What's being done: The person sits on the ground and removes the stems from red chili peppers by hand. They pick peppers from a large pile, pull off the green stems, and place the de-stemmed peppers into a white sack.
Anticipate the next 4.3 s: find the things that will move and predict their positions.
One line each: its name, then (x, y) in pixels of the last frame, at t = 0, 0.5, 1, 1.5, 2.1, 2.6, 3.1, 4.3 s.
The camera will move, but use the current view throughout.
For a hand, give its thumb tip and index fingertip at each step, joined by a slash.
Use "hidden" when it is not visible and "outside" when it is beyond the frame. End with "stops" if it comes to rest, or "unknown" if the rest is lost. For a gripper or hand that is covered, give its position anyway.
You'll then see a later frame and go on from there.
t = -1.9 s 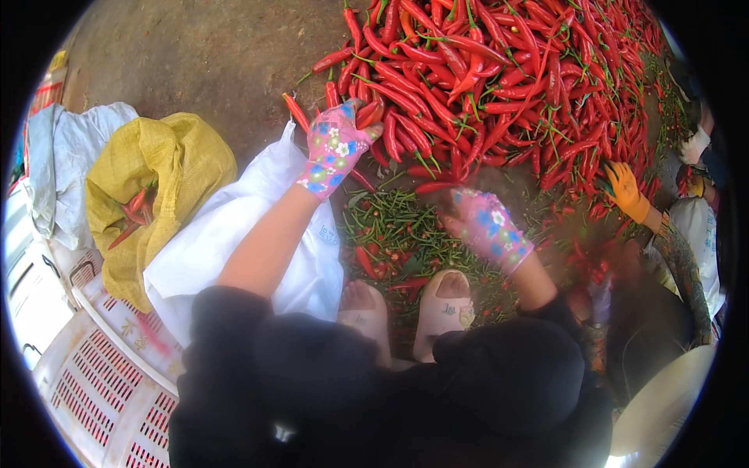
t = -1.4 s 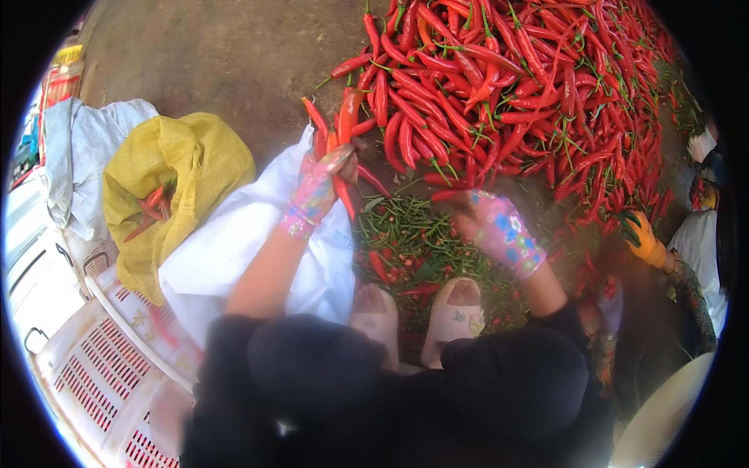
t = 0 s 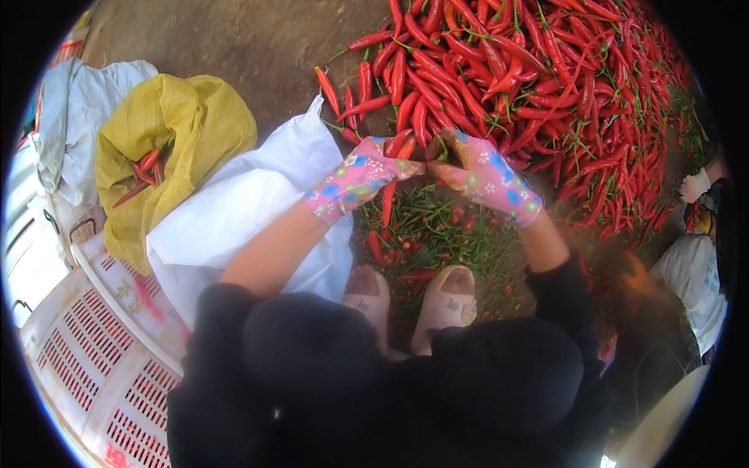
bunch of red chili peppers: (396, 158) (400, 169) (418, 185) (429, 194) (424, 181) (374, 134) (376, 131) hidden
left hand: (415, 167)/(419, 151) (414, 179)/(418, 162) (438, 209)/(441, 199) (442, 222)/(441, 210) (437, 203)/(436, 189) (391, 127)/(390, 115) (401, 128)/(400, 119) (256, 292)/(260, 276)
right hand: (435, 164)/(434, 158) (448, 163)/(439, 171) (477, 203)/(471, 172) (454, 189)/(449, 162) (460, 179)/(459, 163) (376, 240)/(373, 234) (413, 236)/(408, 224) (475, 190)/(492, 185)

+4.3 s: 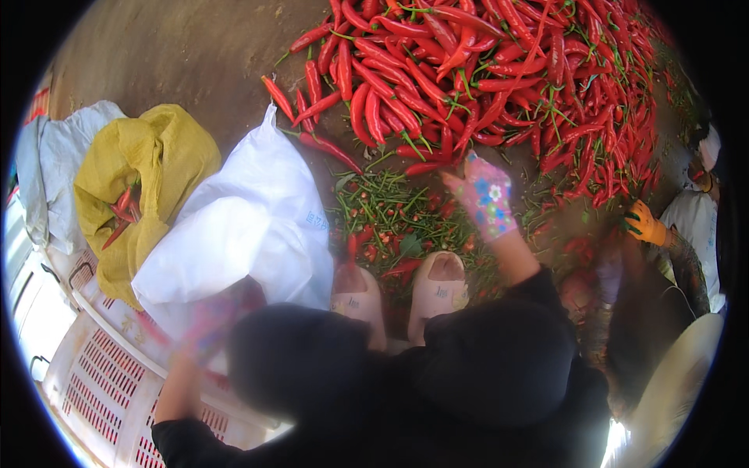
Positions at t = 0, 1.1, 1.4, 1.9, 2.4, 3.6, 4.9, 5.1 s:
bunch of red chili peppers: hidden (424, 216) (383, 191) (376, 190) (402, 200) (410, 246) (360, 194) (360, 195)
left hand: (243, 310)/(245, 294) (416, 225)/(418, 210) (400, 196)/(403, 195) (395, 191)/(397, 182) (416, 210)/(424, 203) (408, 269)/(434, 246) (380, 211)/(372, 184) (378, 213)/(367, 181)
right hand: (449, 173)/(467, 165) (441, 214)/(442, 219) (428, 183)/(425, 152) (411, 182)/(413, 150) (421, 186)/(426, 177) (421, 220)/(414, 217) (375, 174)/(380, 177) (388, 174)/(386, 179)

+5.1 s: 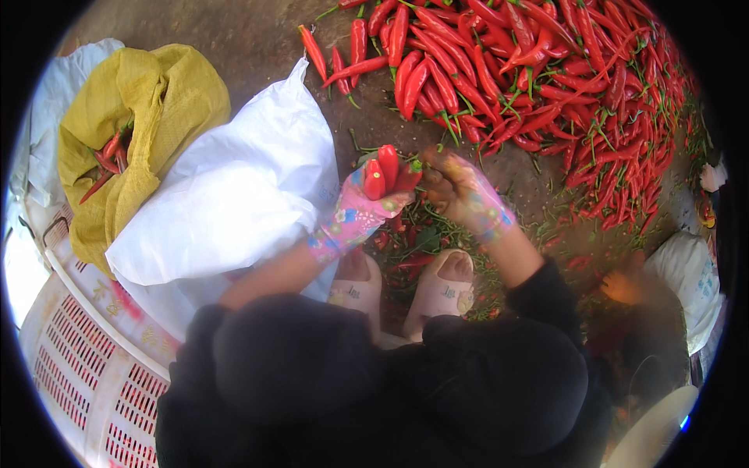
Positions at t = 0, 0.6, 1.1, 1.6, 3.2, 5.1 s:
bunch of red chili peppers: (386, 175) (394, 186) (400, 189) (397, 180) (418, 196) hidden
left hand: (404, 198)/(395, 161) (409, 215)/(413, 181) (413, 215)/(417, 186) (404, 205)/(408, 169) (420, 215)/(432, 179) (416, 97)/(444, 80)
right hand: (427, 158)/(420, 163) (418, 187)/(411, 162) (429, 201)/(425, 161) (443, 184)/(438, 157) (442, 161)/(444, 162) (455, 116)/(467, 112)

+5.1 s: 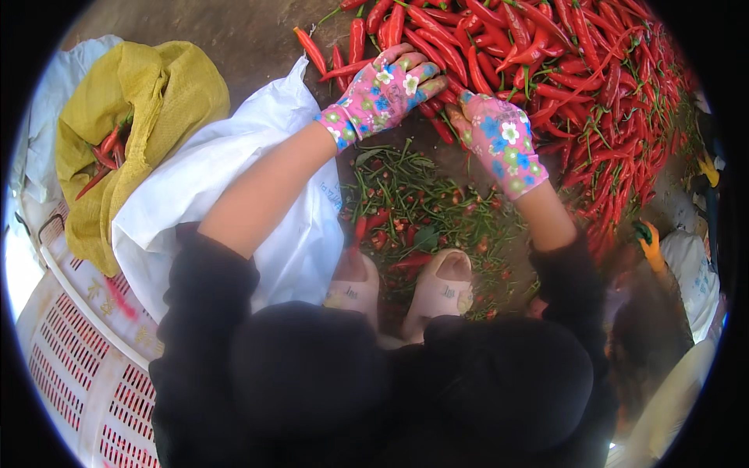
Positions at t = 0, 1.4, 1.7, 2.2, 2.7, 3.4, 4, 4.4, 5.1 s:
bunch of red chili peppers: hidden (425, 114) (434, 121) (438, 125) (423, 157) (402, 162) (371, 143) (378, 150) (394, 161)
dark red chili pepper: hidden (397, 91) (397, 91) (397, 91) (397, 91) (397, 91) (399, 133) (397, 159) hidden
left hand: (414, 97)/(443, 79) (439, 132)/(445, 111) (437, 142)/(443, 91) (443, 163)/(444, 100) (446, 190)/(452, 153) (420, 183)/(415, 154) (382, 132)/(382, 123) (392, 141)/(395, 134) (413, 184)/(413, 164)
right hand: (453, 115)/(465, 111) (456, 118)/(450, 121) (457, 133)/(455, 124) (437, 155)/(442, 134) (436, 161)/(429, 140) (472, 179)/(477, 158) (420, 164)/(435, 157) (423, 203)/(429, 197) (421, 166)/(426, 166)

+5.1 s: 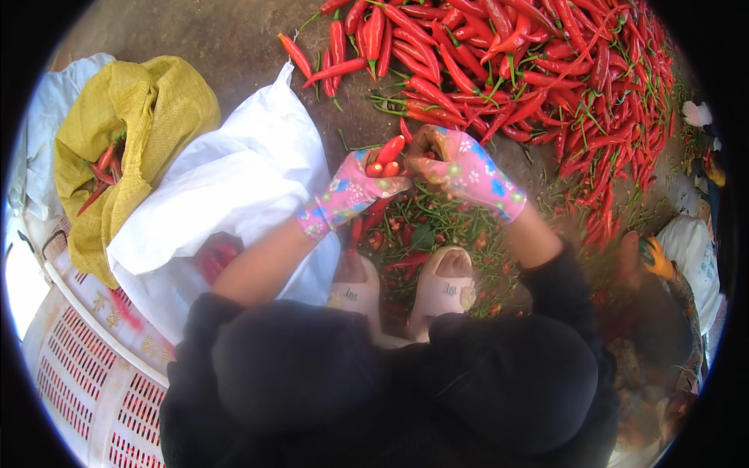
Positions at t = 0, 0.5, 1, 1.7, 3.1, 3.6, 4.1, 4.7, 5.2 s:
bunch of red chili peppers: (385, 160) (381, 168) (365, 156) (365, 153) (395, 170) (415, 171) (405, 167) (371, 137) (400, 145)
curved red chili pepper: (407, 132) (407, 132) (400, 149) hidden hidden hidden hidden hidden hidden
left hand: (406, 182)/(405, 162) (397, 193)/(398, 175) (381, 148)/(384, 143) (373, 144)/(373, 139) (406, 203)/(411, 183) (396, 189)/(407, 166) (400, 186)/(406, 165) (388, 131)/(382, 133) (426, 166)/(412, 146)
right hand: (411, 164)/(416, 164) (448, 153)/(447, 155) (420, 171)/(426, 151) (414, 130)/(407, 110) (453, 123)/(446, 120) (432, 144)/(432, 140) (485, 146)/(476, 149) (437, 118)/(446, 105) (426, 144)/(429, 139)

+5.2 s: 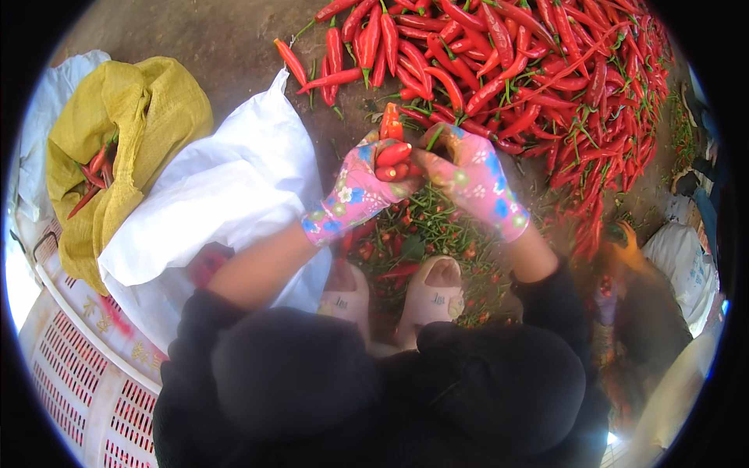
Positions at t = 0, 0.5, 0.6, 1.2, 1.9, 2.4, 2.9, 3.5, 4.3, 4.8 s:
bunch of red chili peppers: (393, 157) (373, 140) (376, 138) (381, 143) (387, 162) (375, 157) (388, 165) (386, 173) (374, 165) (371, 167)
long red chili pepper: hidden hidden hidden hidden hidden hidden (436, 141) (415, 164) (400, 148) (397, 152)
left hand: (419, 178)/(405, 158) (390, 157)/(385, 140) (389, 153)/(383, 136) (396, 168)/(400, 135) (394, 164)/(400, 156) (383, 166)/(390, 150) (392, 181)/(401, 155) (387, 169)/(397, 159) (368, 152)/(375, 144) (367, 154)/(378, 149)
right hand: (420, 157)/(423, 152) (457, 157)/(474, 137) (454, 124)/(472, 97) (434, 167)/(441, 147) (439, 161)/(433, 164) (463, 165)/(473, 143) (450, 175)/(455, 140) (437, 210)/(445, 194) (471, 157)/(473, 129) (477, 142)/(478, 124)

